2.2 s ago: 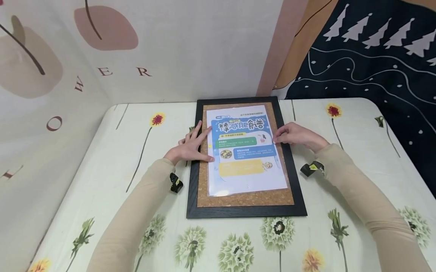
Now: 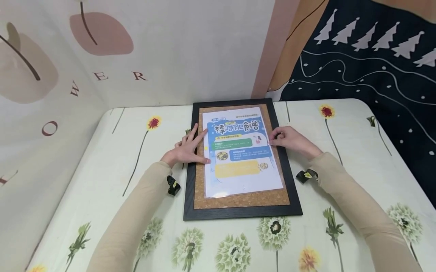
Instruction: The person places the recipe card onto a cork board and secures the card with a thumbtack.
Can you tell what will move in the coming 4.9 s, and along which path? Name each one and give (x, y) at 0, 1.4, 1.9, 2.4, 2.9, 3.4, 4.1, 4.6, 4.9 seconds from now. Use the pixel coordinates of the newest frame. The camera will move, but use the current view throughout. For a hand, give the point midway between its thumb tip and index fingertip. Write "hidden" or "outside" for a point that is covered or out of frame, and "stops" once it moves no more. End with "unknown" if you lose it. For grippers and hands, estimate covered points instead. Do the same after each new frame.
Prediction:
bright pink thumbtack: hidden hidden hidden hidden hidden (298, 145) (282, 145) (274, 145) (267, 150)
right hand: (265, 141) (305, 142) (306, 146) (302, 144) (295, 145) (291, 142) (275, 144) (265, 145) (261, 150)

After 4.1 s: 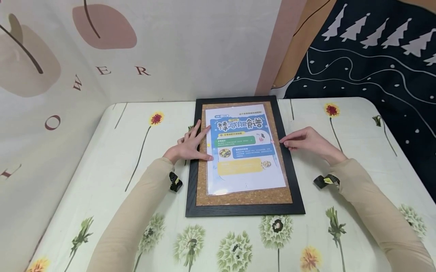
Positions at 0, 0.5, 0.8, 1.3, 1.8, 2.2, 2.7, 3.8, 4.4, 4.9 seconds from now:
bright pink thumbtack: (285, 144) (278, 144) (270, 149) (261, 162) (252, 176) (249, 183) stops
right hand: (278, 143) (269, 144) (264, 148) (255, 162) (246, 177) (243, 184) (241, 186) stops

